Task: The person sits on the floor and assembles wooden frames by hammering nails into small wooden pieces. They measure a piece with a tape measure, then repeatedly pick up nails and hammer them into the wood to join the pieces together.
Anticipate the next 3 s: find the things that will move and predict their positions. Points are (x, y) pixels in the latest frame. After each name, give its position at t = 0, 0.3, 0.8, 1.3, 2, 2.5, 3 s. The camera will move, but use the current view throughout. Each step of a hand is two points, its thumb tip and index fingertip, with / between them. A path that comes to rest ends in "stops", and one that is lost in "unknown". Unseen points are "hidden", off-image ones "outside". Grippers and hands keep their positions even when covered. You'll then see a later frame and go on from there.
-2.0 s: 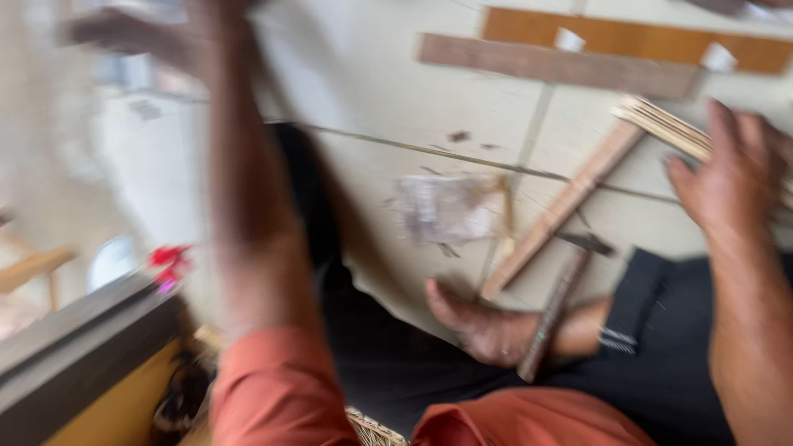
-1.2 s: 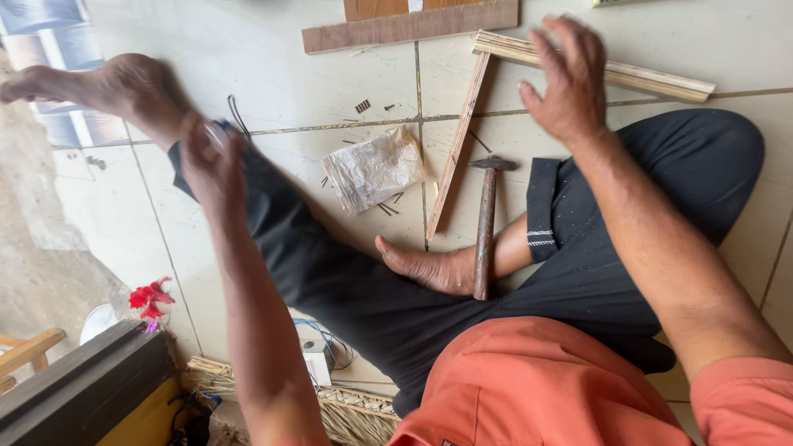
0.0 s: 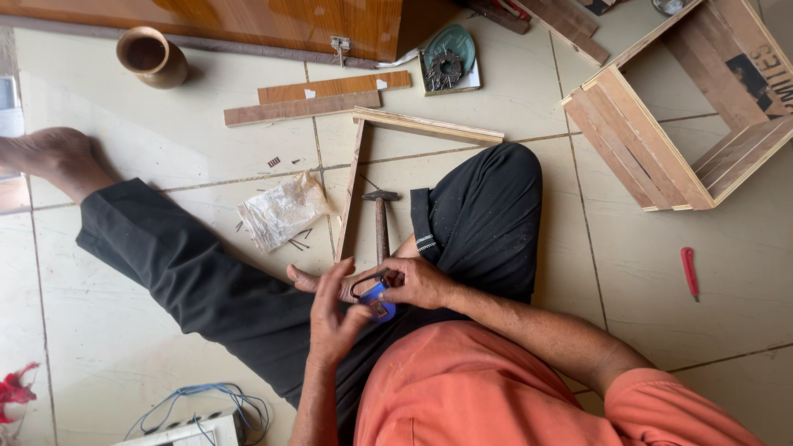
blue tape measure: (378, 304) (391, 300) (330, 312) (342, 305) (336, 294) stops
left hand: (373, 311)/(353, 261) (405, 307)/(387, 263) (341, 315)/(329, 297) (336, 276)/(334, 274) stops
right hand: (380, 300)/(376, 278) (393, 281)/(386, 272) (434, 177)/(432, 177) (377, 138)/(376, 144) (352, 185)/(367, 158) (356, 189)/(348, 150) (355, 202)/(349, 208)

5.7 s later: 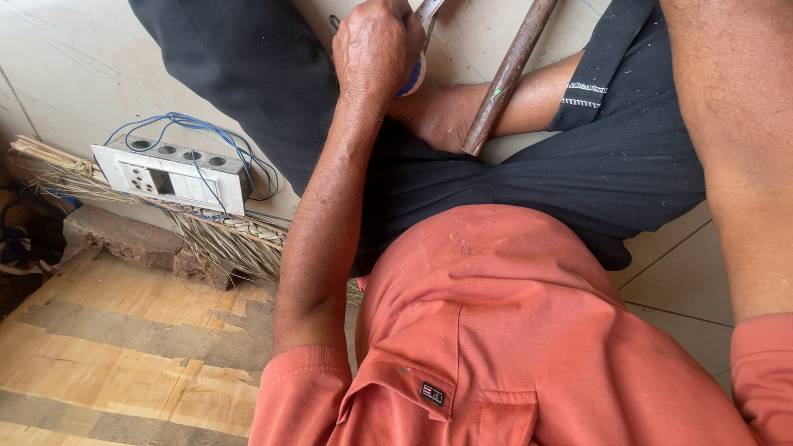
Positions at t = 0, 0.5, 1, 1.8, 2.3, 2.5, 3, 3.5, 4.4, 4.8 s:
blue tape measure: (413, 74) (414, 74) (409, 60) (189, 124) (248, 127) stops
left hand: (406, 15)/(404, 20) (413, 15)/(407, 18) outside (130, 62)/(152, 50) (196, 68)/(180, 69) (129, 20)/(110, 6) outside outside outside outside

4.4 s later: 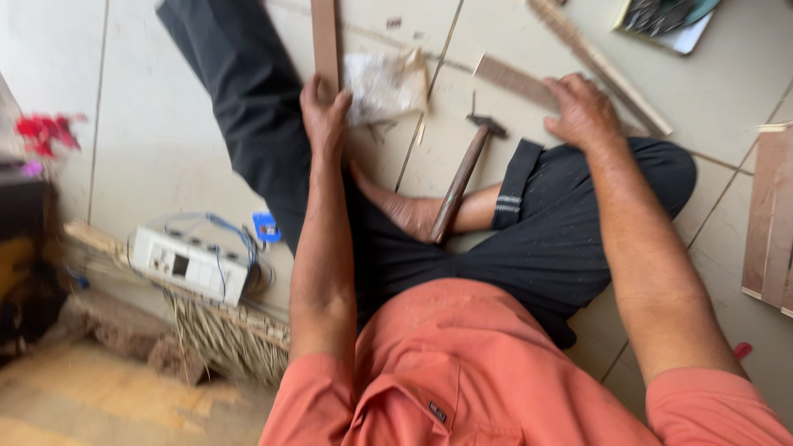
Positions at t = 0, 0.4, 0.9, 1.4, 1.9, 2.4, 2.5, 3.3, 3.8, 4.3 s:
plywood strip: (551, 95) (560, 108) (556, 106) (575, 120) stops
small metal nail: hidden hidden hidden (417, 138) (448, 173) (498, 75) (491, 81) stops
left hand: (352, 81)/(314, 56) (387, 154)/(384, 143) (382, 132)/(384, 130) (420, 162)/(418, 159) (441, 184)/(441, 172) (458, 202)/(448, 175) (458, 204)/(447, 176) (459, 206)/(448, 180) stops
right hand: (552, 123)/(546, 84) (562, 130)/(560, 91) (550, 126)/(553, 88) (454, 163)/(452, 150) (451, 176)/(444, 165) (494, 78)/(496, 70) (490, 80)/(492, 75) stops

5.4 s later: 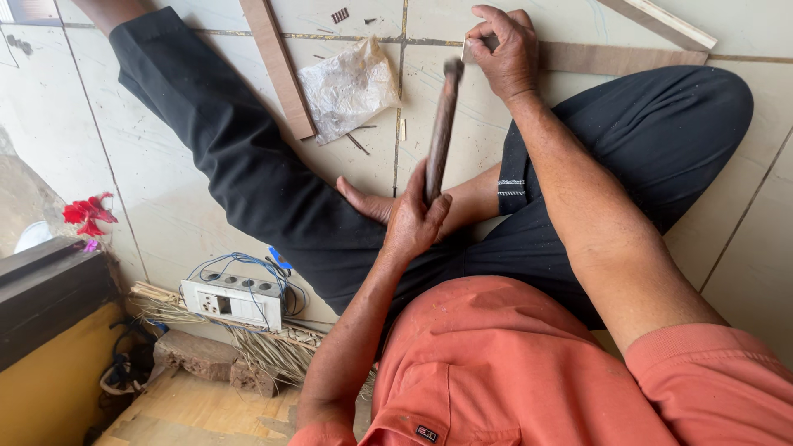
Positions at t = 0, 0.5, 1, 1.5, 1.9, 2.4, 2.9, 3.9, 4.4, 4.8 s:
hammer with wooden handle: (441, 134) (471, 80) (468, 80) (465, 92) (471, 93) (472, 80) (483, 81) (375, 188) stops
clear plastic nail bag: hidden hidden hidden hidden hidden hidden hidden (339, 92) (322, 110) (314, 104)
plywood strip: (585, 58) (585, 58) (585, 58) (584, 59) (584, 61) (585, 60) (586, 61) (568, 54) stops
left hand: (445, 192)/(423, 159) (458, 146)/(432, 110) (449, 144)/(427, 110) (436, 148)/(416, 113) (433, 137)/(413, 103) (427, 136)/(405, 102) (435, 146)/(419, 113) (434, 201)/(433, 183) (447, 199)/(446, 181) (449, 197)/(447, 179)
right hand: (471, 35)/(473, 7) (468, 35)/(473, 10) (467, 37)/(469, 10) (469, 72)/(478, 37) (468, 74)/(476, 41) (466, 75)/(475, 42) (467, 72)/(475, 41) (395, 112)/(387, 92) (375, 115)/(373, 91) (374, 100)/(375, 99)

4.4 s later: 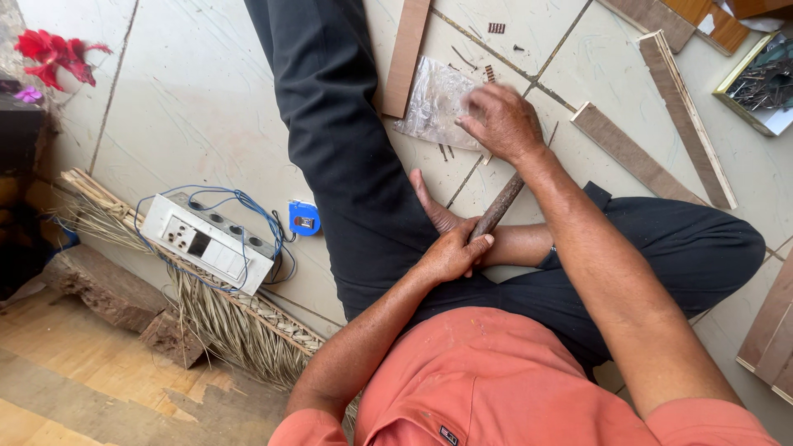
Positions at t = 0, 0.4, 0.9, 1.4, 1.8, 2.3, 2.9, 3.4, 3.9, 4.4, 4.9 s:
hammer with wooden handle: (501, 204) (501, 206) (507, 203) (502, 212) (498, 205) (492, 200) (492, 198) (492, 200) (518, 163) (524, 151) (516, 151)
clear plastic nail bag: (440, 105) (434, 95) hidden hidden hidden hidden hidden hidden hidden hidden outside
plywood strip: (638, 159) (638, 159) (638, 159) (638, 159) (638, 159) (638, 159) (638, 159) (638, 159) (638, 159) (638, 159) (655, 181)
small metal nail: hidden hidden hidden hidden (536, 85) (570, 120) (568, 122) (564, 122) (564, 120) hidden hidden
left hand: (492, 237)/(485, 219) (494, 236)/(486, 218) (497, 238)/(488, 219) (492, 242)/(483, 221) (484, 240)/(478, 223) (475, 234)/(472, 224) (475, 234)/(472, 225) (477, 236)/(471, 220) (492, 207)/(487, 175) (499, 194)/(493, 165) (491, 193)/(484, 164)
right hand: (456, 132)/(465, 110) (460, 118)/(462, 117) (530, 41)/(538, 36) (501, 119)/(503, 117) (540, 95)/(541, 84) (571, 119)/(574, 118) (567, 121)/(569, 120) (565, 121)/(566, 118) (560, 123)/(582, 99) (554, 123)/(578, 99) (567, 125)/(583, 107)

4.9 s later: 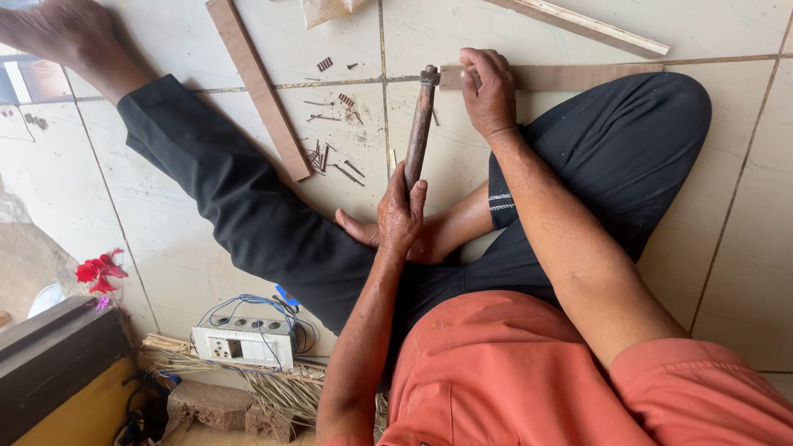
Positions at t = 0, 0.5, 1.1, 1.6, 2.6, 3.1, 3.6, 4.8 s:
hammer with wooden handle: (419, 134) (420, 133) (420, 133) (395, 146) (320, 170) (311, 168) (311, 167) (317, 168)
plywood strip: (551, 78) (554, 79) (551, 77) (525, 100) stops
plywood strip: (574, 22) (574, 22) (574, 22) (557, 3) (506, 62) stops
small metal nail: hidden hidden hidden hidden hidden (346, 100) (367, 85) (380, 137)
left hand: (421, 183)/(402, 161) (422, 183)/(403, 160) (421, 182)/(404, 161) (407, 180)/(395, 167) (353, 208)/(335, 192) (351, 202)/(335, 187) (352, 202)/(334, 186) (357, 202)/(335, 186)
right hand: (460, 75)/(458, 53) (463, 77)/(459, 57) (464, 77)/(460, 56) outside (429, 72)/(427, 53) (357, 104)/(355, 97) (374, 87)/(373, 84) (392, 148)/(389, 147)

